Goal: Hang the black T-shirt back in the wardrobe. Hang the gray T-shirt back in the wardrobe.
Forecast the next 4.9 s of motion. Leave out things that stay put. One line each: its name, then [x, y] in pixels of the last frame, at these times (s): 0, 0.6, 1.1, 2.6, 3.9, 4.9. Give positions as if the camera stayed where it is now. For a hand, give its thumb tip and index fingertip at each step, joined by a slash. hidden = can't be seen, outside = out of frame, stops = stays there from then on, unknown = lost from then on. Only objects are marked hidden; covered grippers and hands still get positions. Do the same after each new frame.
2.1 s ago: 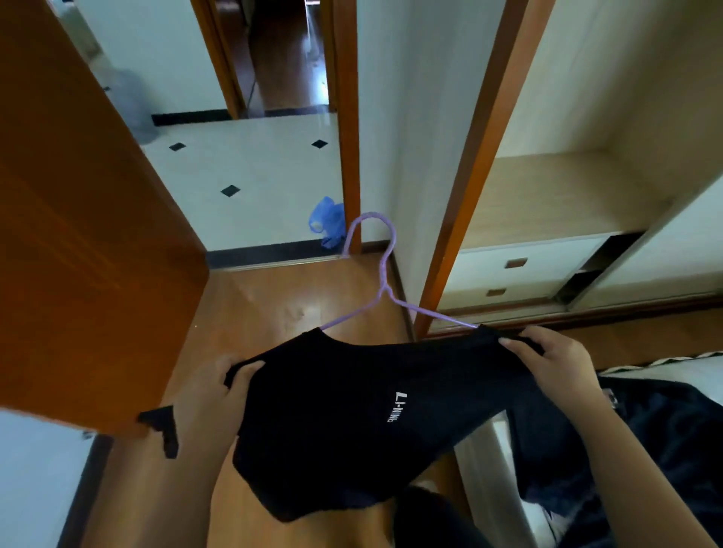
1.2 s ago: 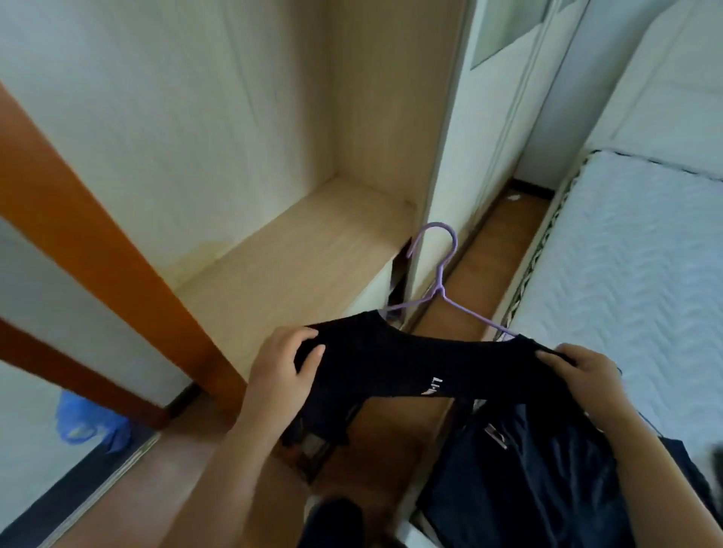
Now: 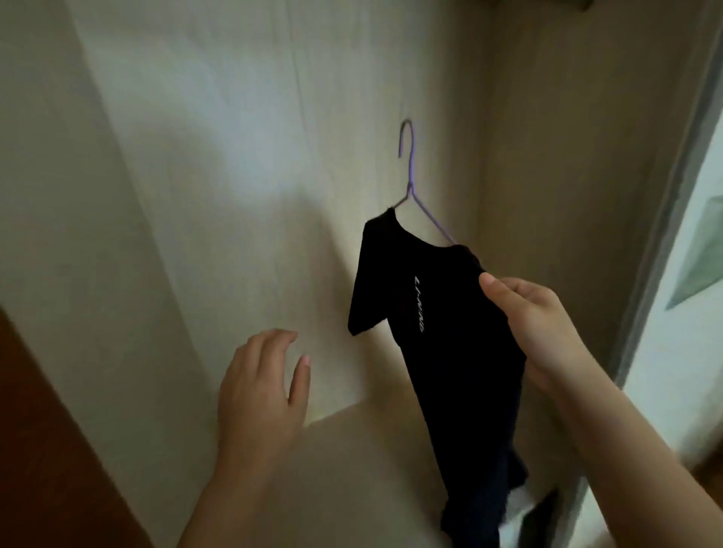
black T-shirt on purple hanger: [458, 373] [346, 243] [214, 228] [186, 287] hidden hidden
left hand: [302, 352]/[293, 337] [118, 146]/[85, 84] outside outside unknown
right hand: [475, 271]/[463, 301] [371, 132]/[372, 175] [184, 18]/[174, 65] [212, 370]/[209, 352] outside unknown

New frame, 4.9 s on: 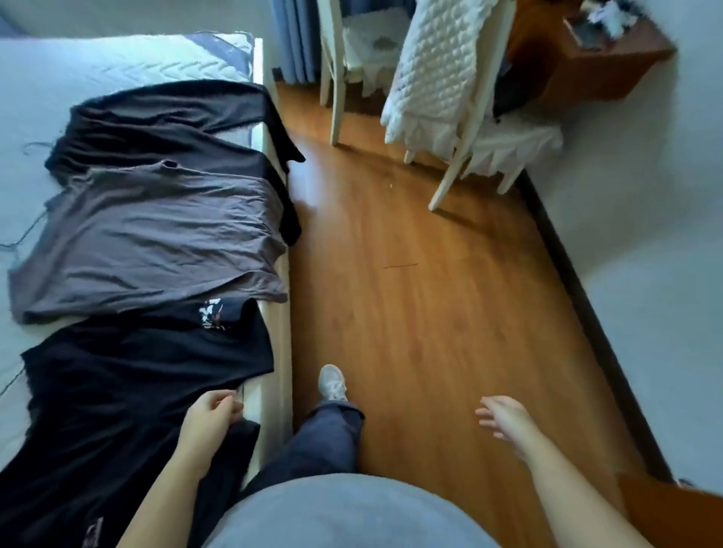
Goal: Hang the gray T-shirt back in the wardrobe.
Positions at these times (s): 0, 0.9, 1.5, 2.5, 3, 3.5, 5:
gray T-shirt on blue hanger: [152, 241] [152, 241] [152, 241] [136, 259] [131, 250] [124, 213] [345, 261]
left hand: [230, 401]/[239, 396] [198, 228]/[201, 223] [120, 244]/[125, 245] [5, 309]/outside [2, 292]/[15, 295] outside [462, 266]/[462, 274]
right hand: [482, 401]/[476, 401] [312, 135]/[310, 137] [206, 141]/[207, 146] [70, 182]/[70, 178] [73, 166]/[75, 170] [52, 117]/[53, 117] [257, 229]/[254, 208]

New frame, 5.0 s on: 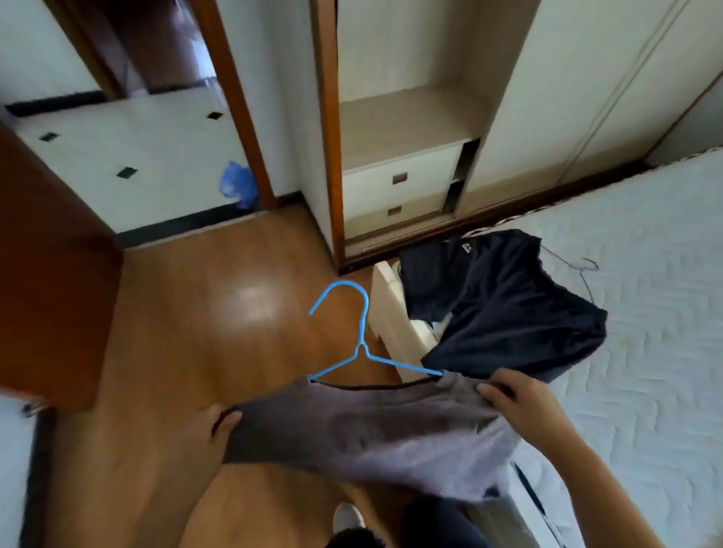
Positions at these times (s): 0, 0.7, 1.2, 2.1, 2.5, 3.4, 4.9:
gray T-shirt on blue hanger: [384, 441] [293, 279] [320, 187] [424, 132] [449, 96] outside outside
left hand: [247, 405]/[245, 417] [193, 227]/[191, 242] [242, 131]/[244, 137] [393, 57]/[381, 72] outside outside outside
right hand: [479, 388]/[495, 401] [374, 208]/[379, 214] [383, 130]/[385, 136] [512, 101]/[512, 110] [527, 21]/[526, 34] outside outside

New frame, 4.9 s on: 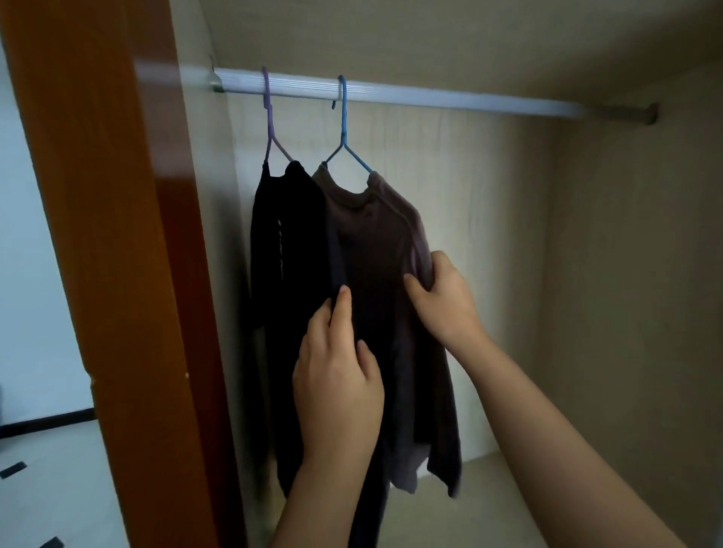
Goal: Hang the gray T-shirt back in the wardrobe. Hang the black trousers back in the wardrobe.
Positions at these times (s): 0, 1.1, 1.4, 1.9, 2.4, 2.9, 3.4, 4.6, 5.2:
gray T-shirt on blue hanger: [384, 322] outside stops
left hand: [362, 338]/[342, 278] outside outside outside outside unknown
right hand: [407, 271]/[416, 271] outside unknown

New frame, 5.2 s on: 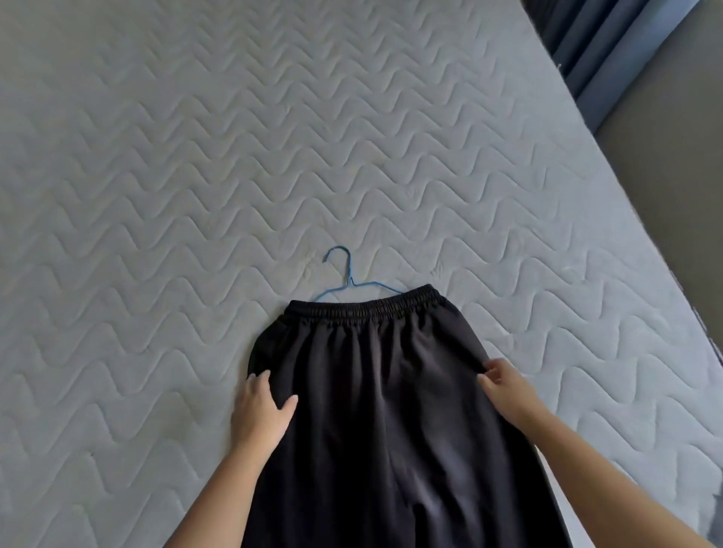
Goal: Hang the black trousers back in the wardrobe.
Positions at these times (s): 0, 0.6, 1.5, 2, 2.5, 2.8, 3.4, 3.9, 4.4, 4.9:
black trousers on blue hanger: [390, 435] [370, 401] outside outside outside outside hidden hidden hidden hidden
left hand: [292, 390]/[263, 368] [275, 341]/[257, 339] outside outside unknown
right hand: [479, 378]/[484, 370] [436, 323]/[447, 321] outside outside outside outside unknown

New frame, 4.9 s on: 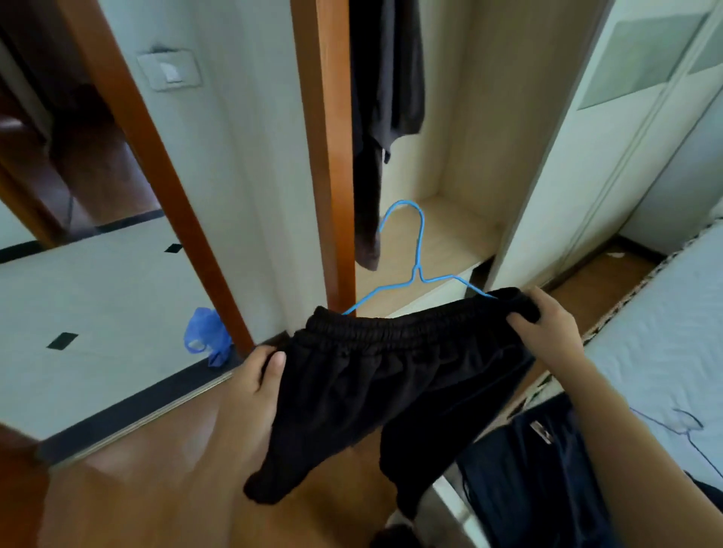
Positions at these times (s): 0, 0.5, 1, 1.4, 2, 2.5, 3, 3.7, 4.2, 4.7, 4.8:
black trousers on blue hanger: [390, 390] [487, 272] [491, 228] [507, 202] [539, 85] [486, 3] outside outside [430, 15] [445, 29] [445, 29]
left hand: [283, 350]/[296, 357] [411, 229]/[413, 234] [444, 180]/[445, 188] [447, 150]/[443, 161] [471, 22]/[463, 15] outside outside outside [409, 30]/outside [422, 147]/[420, 144] [423, 159]/[425, 151]
right hand: [509, 314]/[514, 312] [596, 258]/[602, 251] [611, 238]/[615, 237] [596, 184]/[596, 182] [564, 35]/[561, 38] outside outside outside [445, 43]/[447, 38] [487, 237]/[486, 235] [511, 280]/[510, 281]

